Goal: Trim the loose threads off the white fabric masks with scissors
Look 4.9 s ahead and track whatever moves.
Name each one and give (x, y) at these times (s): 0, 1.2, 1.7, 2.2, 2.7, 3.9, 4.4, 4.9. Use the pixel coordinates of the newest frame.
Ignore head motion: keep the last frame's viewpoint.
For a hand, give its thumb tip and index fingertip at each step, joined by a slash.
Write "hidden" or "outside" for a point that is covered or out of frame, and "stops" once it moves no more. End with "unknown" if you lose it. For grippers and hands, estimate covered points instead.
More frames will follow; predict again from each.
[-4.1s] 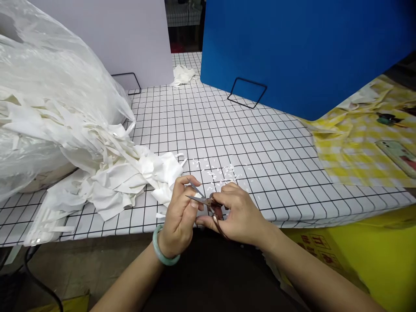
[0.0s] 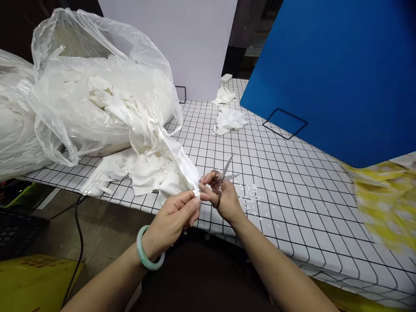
metal scissors: (221, 179) (225, 207) (235, 212) (239, 212) (248, 217) (235, 165) (251, 164) (221, 189)
white fabric mask: (184, 172) (192, 172) (206, 172) (207, 173) (211, 176) (214, 193) (217, 189) (203, 186)
left hand: (201, 197)/(212, 199) (214, 194)/(222, 205) (226, 198)/(231, 211) (230, 201)/(234, 211) (243, 205)/(247, 216) (199, 173)/(192, 178) (207, 183)/(218, 196) (211, 178)/(221, 191)
right hand: (201, 188)/(208, 184) (207, 216)/(212, 210) (221, 224)/(240, 227) (224, 221)/(245, 229) (233, 219)/(254, 236) (210, 170)/(213, 170) (225, 166)/(225, 166) (203, 194)/(206, 195)

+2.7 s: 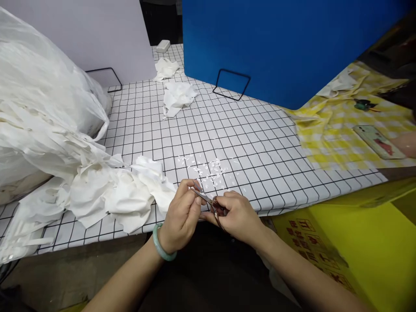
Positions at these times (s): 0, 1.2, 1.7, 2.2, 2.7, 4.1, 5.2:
metal scissors: (212, 203) (182, 156) (189, 152) (174, 189) (192, 201) (220, 203) outside
white fabric mask: (155, 180) (173, 195) (174, 190) (158, 194) (158, 184) (166, 180) (159, 55)
left hand: (199, 197)/(206, 208) (136, 185)/(135, 191) (148, 193)/(169, 201) (139, 192)/(160, 201) (170, 199)/(180, 217) (212, 197)/(216, 210) (101, 6)/(115, 11)
right hand: (197, 214)/(223, 218) (156, 172)/(160, 169) (162, 164)/(164, 163) (152, 205)/(161, 201) (182, 222)/(199, 213) (205, 213)/(232, 219) outside

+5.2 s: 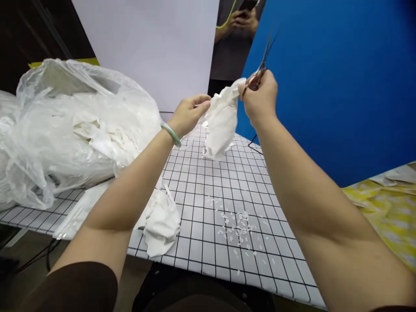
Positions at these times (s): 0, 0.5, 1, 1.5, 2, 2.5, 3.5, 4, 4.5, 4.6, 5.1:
metal scissors: (261, 68) (183, 203) (213, 245) (203, 177) (203, 176) (204, 230) (213, 246) (223, 249) (263, 256) (271, 256) (218, 222)
white fabric mask: (221, 121) (218, 147) stops
white fabric mask: (161, 224) (161, 224) (173, 224) (192, 220) (182, 218) (181, 229) (180, 222) (184, 220) (195, 223) (194, 222) (191, 234)
left hand: (205, 106)/(211, 107) (170, 248)/(176, 249) (166, 219)/(169, 214) (162, 229)/(160, 239) (155, 225)/(165, 236) (174, 221)/(184, 233) (198, 239)/(206, 255) (210, 242)/(218, 257) (241, 253)/(244, 266) (233, 259)/(229, 268) (178, 190)/(178, 196)
right hand: (235, 89)/(242, 87) (176, 209)/(182, 206) (182, 257)/(191, 252) (185, 199)/(189, 190) (183, 190)/(191, 182) (185, 248)/(195, 240) (200, 269)/(227, 268) (210, 265)/(237, 272) (245, 259)/(254, 268) (247, 260)/(250, 259) (198, 229)/(205, 215)

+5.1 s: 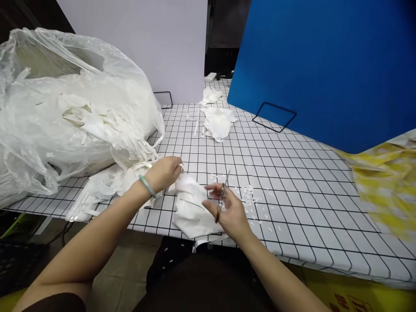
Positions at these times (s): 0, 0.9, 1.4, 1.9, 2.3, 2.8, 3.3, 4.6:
metal scissors: (222, 194) (186, 172) (191, 162) (187, 170) (193, 163) (199, 196) (203, 209) (237, 218)
white fabric mask: (195, 208) (191, 196) (194, 193) (191, 195) (193, 194) (190, 204) (182, 196) (186, 195)
left hand: (179, 167)/(180, 174) (152, 203)/(161, 190) (170, 202)/(171, 203) (169, 203)/(181, 213) (171, 201)/(182, 209) (170, 195)/(184, 209) (186, 205)/(196, 220) (229, 210)/(233, 227)
right hand: (201, 201)/(208, 189) (177, 188)/(178, 182) (183, 178)/(182, 172) (178, 183)/(177, 175) (179, 177)/(183, 170) (180, 215)/(192, 207) (190, 229)/(209, 224) (223, 225)/(251, 237)

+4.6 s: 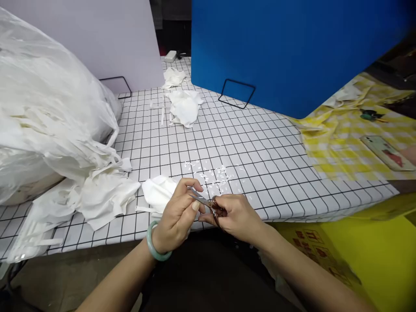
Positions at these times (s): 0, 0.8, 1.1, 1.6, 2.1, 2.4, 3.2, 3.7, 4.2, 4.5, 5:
metal scissors: (210, 205) (168, 206) (174, 125) (170, 142) (163, 181) (197, 209) (170, 175) (165, 173) (180, 176) (181, 178) (190, 197)
white fabric mask: (160, 193) (164, 197) (169, 159) (177, 110) stops
white fabric mask: (107, 198) (107, 198) (107, 198) (107, 198) (133, 197) (158, 214) (151, 205) (149, 202) (144, 191) (147, 193) (155, 204)
left hand: (197, 201)/(205, 216) (147, 219)/(147, 199) (147, 146)/(148, 148) (156, 180)/(158, 176) (104, 214)/(109, 207) (119, 188)/(133, 179) (146, 167)/(148, 168) (140, 192)/(143, 190) (160, 196)/(166, 201) (162, 196)/(171, 199) (164, 194)/(176, 203)
right hand: (196, 216)/(225, 218) (168, 215)/(173, 209) (156, 140)/(166, 139) (164, 151)/(175, 148) (156, 194)/(157, 186) (188, 216)/(193, 209) (158, 182)/(170, 176) (147, 184)/(161, 176) (159, 187)/(172, 179) (161, 196)/(176, 185) (181, 216)/(190, 204)

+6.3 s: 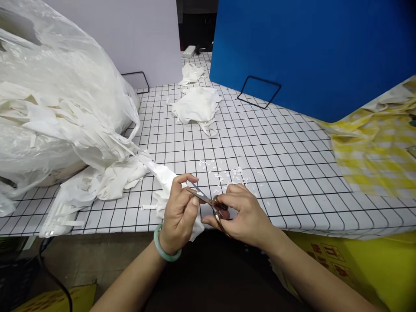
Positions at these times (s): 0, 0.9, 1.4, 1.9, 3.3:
metal scissors: (212, 203) (236, 191) (176, 171) (196, 162) (197, 203)
white fabric mask: (170, 194) (179, 202) (177, 213) (182, 201) (183, 206)
left hand: (196, 197)/(204, 209) (156, 175)/(167, 171) (157, 173)/(161, 175) (172, 195)/(180, 201) (177, 201)/(186, 214)
right hand: (202, 216)/(224, 218) (211, 201)/(221, 197) (165, 183)/(174, 175) (175, 177)/(186, 167) (186, 223)/(208, 214)

